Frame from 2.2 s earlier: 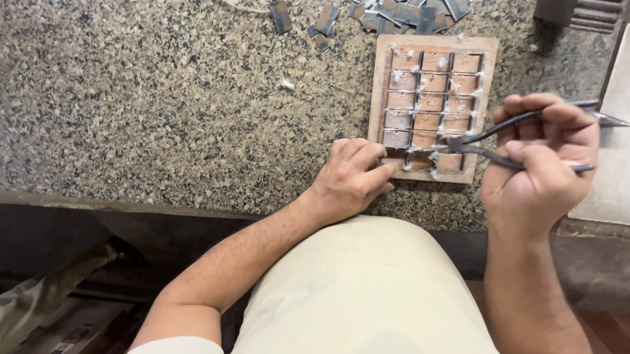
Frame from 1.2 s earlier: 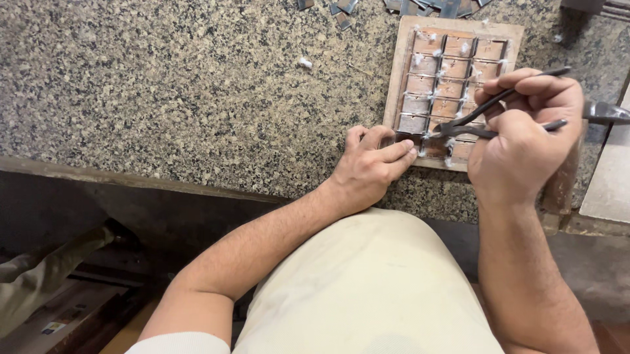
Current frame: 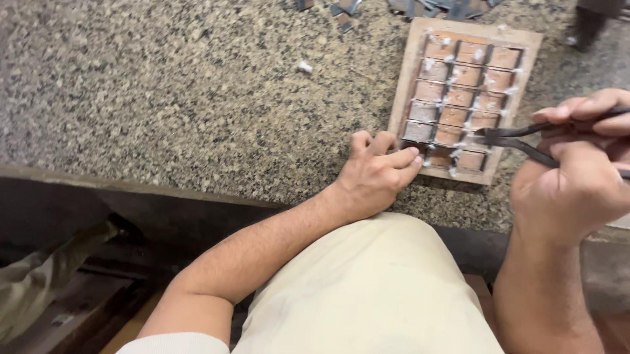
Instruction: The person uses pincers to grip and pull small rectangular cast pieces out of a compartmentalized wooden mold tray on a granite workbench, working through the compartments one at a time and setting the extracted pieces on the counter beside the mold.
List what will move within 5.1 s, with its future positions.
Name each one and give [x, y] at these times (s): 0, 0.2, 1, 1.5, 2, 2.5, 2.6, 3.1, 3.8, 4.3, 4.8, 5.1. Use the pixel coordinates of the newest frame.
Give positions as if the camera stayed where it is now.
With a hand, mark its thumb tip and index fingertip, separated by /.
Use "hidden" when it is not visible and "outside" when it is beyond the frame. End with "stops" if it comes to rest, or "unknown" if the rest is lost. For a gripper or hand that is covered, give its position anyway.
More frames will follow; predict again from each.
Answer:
dark metal pincers: [522, 139] [516, 149] [591, 117] [476, 132] [450, 131] [440, 140] [490, 137] [483, 134] [457, 149] [474, 143] [446, 133] [449, 130]
right hand: [554, 146]/[588, 138] [558, 151]/[585, 135] outside [514, 133]/[547, 110] [479, 128]/[502, 101] [475, 128]/[481, 128] [522, 137]/[538, 139] [520, 128]/[546, 113] [478, 129]/[486, 140] [507, 133]/[534, 135] [474, 132]/[491, 113] [478, 127]/[494, 111]

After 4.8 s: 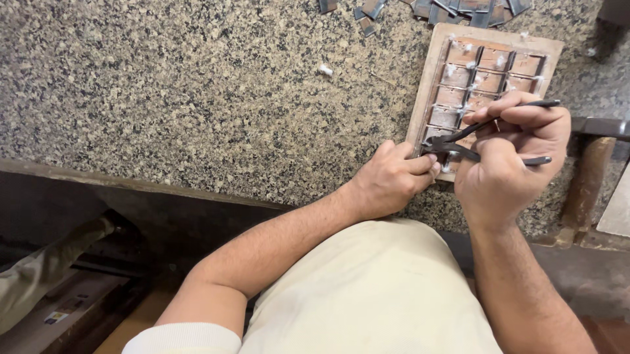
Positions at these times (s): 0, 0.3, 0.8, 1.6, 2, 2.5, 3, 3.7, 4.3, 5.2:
dark metal pincers: [468, 141] [471, 137] [560, 141] [500, 134] [472, 154] [496, 153] [491, 158] [532, 146] [552, 166] [503, 165]
left hand: [425, 181]/[434, 171] [424, 182]/[435, 171] [423, 178]/[434, 169] [426, 180]/[436, 167] [424, 178]/[436, 166] [424, 180]/[436, 168] [423, 181]/[437, 167] [431, 188]/[436, 171] [456, 134]/[442, 113] [423, 177]/[438, 151]
right hand: [496, 141]/[516, 122] [500, 135]/[519, 121] [565, 161]/[587, 158] [534, 133]/[574, 110] [494, 143]/[520, 157] [521, 146]/[552, 150] [517, 146]/[536, 158] [558, 148]/[599, 139] [585, 171]/[626, 161] [531, 158]/[558, 176]

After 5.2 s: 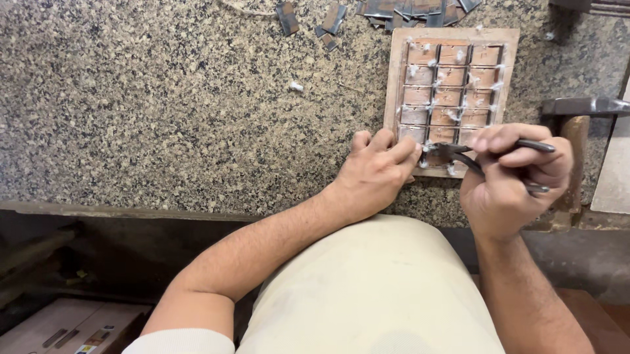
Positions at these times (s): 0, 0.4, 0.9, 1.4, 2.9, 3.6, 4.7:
dark metal pincers: [472, 155] [541, 129] [499, 96] [496, 120] [497, 104] [527, 70] [557, 155]
white cotton tuft: hidden hidden [436, 109] [442, 129] [446, 115] hidden hidden
left hand: [406, 176]/[415, 150] [404, 177]/[417, 148] [399, 154]/[387, 153] [391, 152]/[384, 156] [390, 162]/[379, 150] [391, 153]/[383, 144] [320, 83]/[322, 24]
right hand: [498, 146]/[524, 160] [573, 121]/[620, 123] [531, 88]/[564, 78] [524, 114]/[553, 106] [531, 96]/[563, 81] [583, 68]/[613, 19] [605, 167]/outside

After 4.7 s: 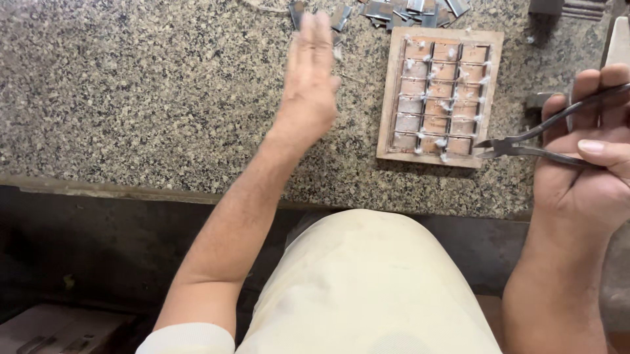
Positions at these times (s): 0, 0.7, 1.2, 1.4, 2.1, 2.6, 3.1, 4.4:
dark metal pincers: [539, 141] [538, 173] [509, 170] [501, 164] [500, 143] [413, 107] [405, 105] [409, 113]
left hand: [324, 71]/[329, 16] [384, 144]/[380, 128] [407, 176]/[408, 154] [405, 178]/[405, 149] [394, 164]/[385, 137] [408, 190]/[402, 153] [410, 190]/[406, 159] [427, 183]/[402, 133]
right hand: [582, 149]/[617, 112] [574, 169]/[593, 166] [524, 171]/[542, 170] [504, 159]/[518, 166] [532, 141]/[548, 128] [445, 84]/[429, 63] [410, 79]/[403, 61] [414, 102]/[402, 102]

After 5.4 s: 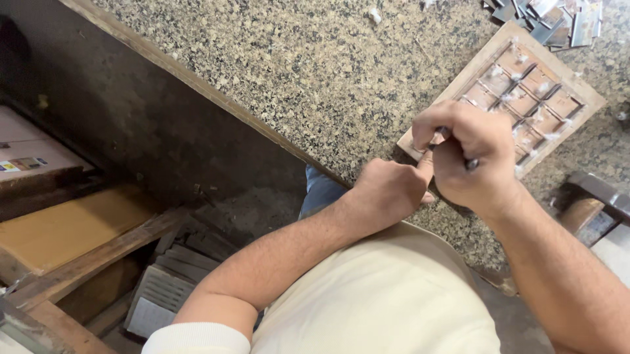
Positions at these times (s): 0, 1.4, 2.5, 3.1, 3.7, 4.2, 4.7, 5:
dark metal pincers: [448, 146] [481, 78] [473, 91] [468, 109] [472, 96] [468, 103] [531, 70] [512, 27]
left hand: [429, 199]/[426, 149] [428, 200]/[441, 128] [426, 203]/[437, 131] [419, 179]/[435, 136] [422, 192]/[434, 130] [419, 188]/[435, 132] stops
right hand: [453, 141]/[424, 137] [524, 68]/[520, 13] [509, 68]/[524, 49] [492, 84]/[494, 102] [507, 67]/[517, 77] [501, 76]/[507, 87] [582, 28]/[567, 62] [573, 1]/[560, 8]

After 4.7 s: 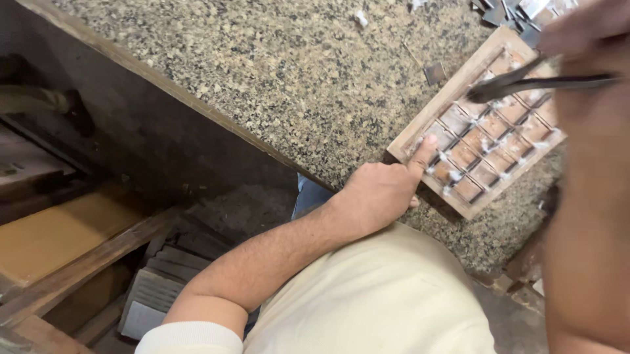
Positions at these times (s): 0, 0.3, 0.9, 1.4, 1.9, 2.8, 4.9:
dark metal pincers: [522, 81] [502, 34] [485, 80] [479, 87] [477, 94] [475, 94] outside
left hand: [412, 195]/[424, 135] [408, 195]/[424, 133] [422, 197]/[425, 125] [433, 187]/[447, 134] [425, 192]/[442, 121] [421, 175]/[432, 146] [425, 187]/[448, 116]
right hand: [574, 40]/[558, 74] [564, 8]/[551, 16] [531, 61]/[539, 22] [515, 59]/[539, 55] [523, 53]/[538, 60] [515, 78]/[511, 72] outside

